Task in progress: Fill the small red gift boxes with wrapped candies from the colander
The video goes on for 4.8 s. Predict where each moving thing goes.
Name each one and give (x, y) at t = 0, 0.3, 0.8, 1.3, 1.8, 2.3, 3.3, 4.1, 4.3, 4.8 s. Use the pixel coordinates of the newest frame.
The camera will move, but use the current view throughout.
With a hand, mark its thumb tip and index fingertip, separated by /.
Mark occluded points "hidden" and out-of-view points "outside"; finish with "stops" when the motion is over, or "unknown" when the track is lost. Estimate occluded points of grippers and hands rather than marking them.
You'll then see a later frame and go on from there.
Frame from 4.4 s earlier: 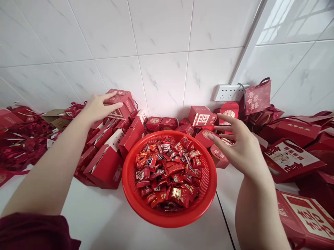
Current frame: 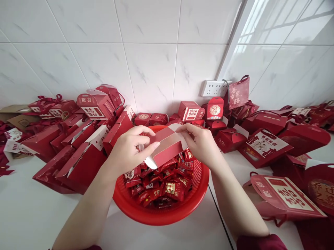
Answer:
red gift box with arched flaps and white interior: (166, 146) (159, 147) (161, 148) (162, 164) (160, 143) (164, 142) (167, 143) (158, 139) (146, 131) (139, 128)
left hand: (156, 146)/(143, 155) (148, 138)/(145, 139) (152, 137)/(148, 135) (160, 155)/(142, 155) (140, 140)/(133, 149) (143, 140)/(132, 151) (164, 165)/(171, 123) (147, 155)/(162, 124) (142, 145)/(145, 115) (138, 143)/(136, 114)
right hand: (183, 131)/(177, 134) (179, 131)/(178, 132) (172, 140)/(177, 148) (171, 147)/(176, 154) (173, 166)/(171, 165) (174, 141)/(189, 152) (179, 147)/(194, 162) (173, 135)/(180, 150) (171, 145)/(180, 152) (174, 199)/(173, 185)

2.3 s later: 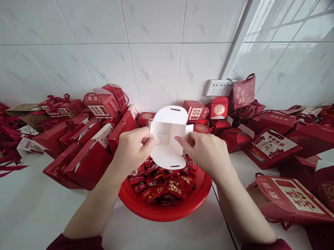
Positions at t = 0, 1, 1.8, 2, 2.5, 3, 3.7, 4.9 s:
red gift box with arched flaps and white interior: (169, 140) (171, 141) (162, 136) (151, 128) (143, 125) (158, 136) (171, 154) (154, 132)
red candy with gold characters: (174, 189) (174, 189) (174, 189) (174, 189) (175, 187) (170, 166) (165, 160) hidden
left hand: (148, 137)/(138, 146) (167, 162)/(176, 120) (151, 152)/(166, 122) (146, 142)/(150, 112) (143, 140)/(141, 111) (152, 150)/(162, 123) (172, 168)/(186, 135) (153, 142)/(153, 115)
right hand: (178, 139)/(192, 150) (183, 145)/(198, 159) (177, 132)/(184, 147) (175, 143)/(184, 150) (177, 197)/(176, 183) (177, 172)/(174, 168) (167, 160)/(161, 155) (190, 140)/(186, 143)

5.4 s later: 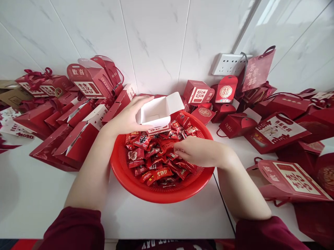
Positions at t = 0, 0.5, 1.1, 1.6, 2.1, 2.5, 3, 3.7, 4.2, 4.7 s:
red gift box with arched flaps and white interior: (155, 115) (155, 115) (156, 114) (157, 114) (156, 115) (155, 115) (156, 115) (154, 112) (173, 161) (176, 161)
red candy with gold characters: hidden hidden hidden hidden hidden hidden hidden (152, 122) (167, 171) (168, 169)
shiny red wrapped candy: hidden (175, 153) (175, 132) (145, 151) hidden hidden hidden hidden hidden hidden
dark red candy with pale emblem: (135, 157) (135, 157) (135, 157) (135, 157) (135, 161) (135, 163) (168, 129) (185, 101) (174, 153) hidden
left hand: (154, 127)/(155, 96) (154, 129)/(157, 98) (154, 129)/(157, 99) (155, 131)/(158, 99) (155, 132)/(158, 100) (153, 132)/(158, 101) (154, 131)/(157, 100) (155, 131)/(157, 95) (173, 184)/(184, 132) (178, 182)/(188, 139)
right hand: (177, 152)/(183, 161) (187, 163)/(180, 161) (181, 132)/(170, 127) (154, 157)/(150, 167) (138, 154)/(135, 155) (136, 173)/(138, 159) (172, 132)/(173, 131) (194, 106)/(186, 102) (185, 153)/(180, 154) (173, 151)/(164, 152)

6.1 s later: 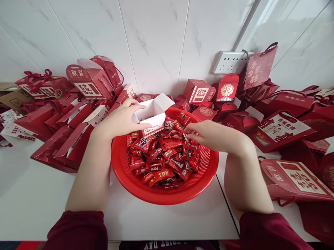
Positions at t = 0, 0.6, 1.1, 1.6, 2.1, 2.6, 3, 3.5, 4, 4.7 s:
red gift box with arched flaps and white interior: (150, 117) (152, 116) (155, 117) (152, 117) (146, 108) stops
orange-red wrapped candy: (161, 176) (161, 176) (156, 180) (167, 143) (170, 121) (165, 123) (160, 129) (163, 134) (165, 139) (162, 137)
left hand: (150, 126)/(146, 107) (154, 129)/(149, 109) (155, 130)/(151, 110) (154, 128)/(150, 107) (168, 127)/(168, 121) (163, 120)/(159, 131) (164, 128)/(151, 135) (163, 124)/(146, 133) (166, 130)/(152, 139) (155, 118)/(149, 121)
right hand: (187, 135)/(185, 139) (173, 156)/(172, 165) (174, 185)/(158, 184) (168, 147)/(164, 141) (173, 125)/(180, 120) (167, 128)/(167, 117) (165, 136)/(165, 128) (164, 139)/(166, 129) (172, 140)/(169, 134) (165, 140)/(167, 131)

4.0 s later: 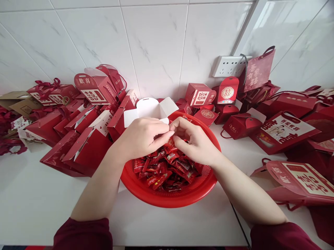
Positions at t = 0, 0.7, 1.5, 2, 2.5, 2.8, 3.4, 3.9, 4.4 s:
red gift box with arched flaps and white interior: (150, 112) (150, 112) (156, 126) (155, 123) (153, 118) (156, 116) (157, 118) (158, 127) (161, 130)
orange-red wrapped candy: (169, 141) (166, 140) (155, 121) hidden hidden hidden hidden hidden hidden
left hand: (169, 133)/(156, 141) (159, 121)/(153, 124) (156, 142)/(157, 104) (154, 139)/(154, 104) (141, 136)/(126, 100) (151, 131)/(141, 91) (151, 126)/(156, 120) (156, 125)/(148, 128) (160, 128)/(149, 97)
right hand: (175, 142)/(172, 136) (169, 142)/(171, 134) (158, 123)/(160, 122) (153, 122)/(147, 121) (182, 122)/(179, 123) (180, 125)/(174, 125) (176, 131)/(167, 109) (170, 133)/(178, 140) (171, 140)/(166, 136)

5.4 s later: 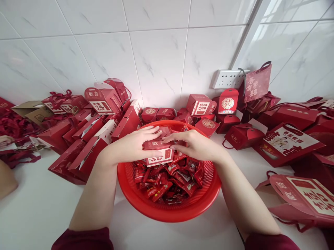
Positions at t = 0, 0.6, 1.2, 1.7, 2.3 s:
red gift box with arched flaps and white interior: (159, 147) (153, 142) (168, 130) (113, 101) (98, 108)
left hand: (162, 151)/(166, 133) (156, 147)/(161, 122) (165, 140)/(162, 111) (107, 103)/(97, 81) (96, 107)/(89, 95)
right hand: (173, 146)/(161, 144) (174, 141)/(167, 127) (171, 150)/(177, 104) (179, 138)/(181, 102) (180, 138)/(172, 117)

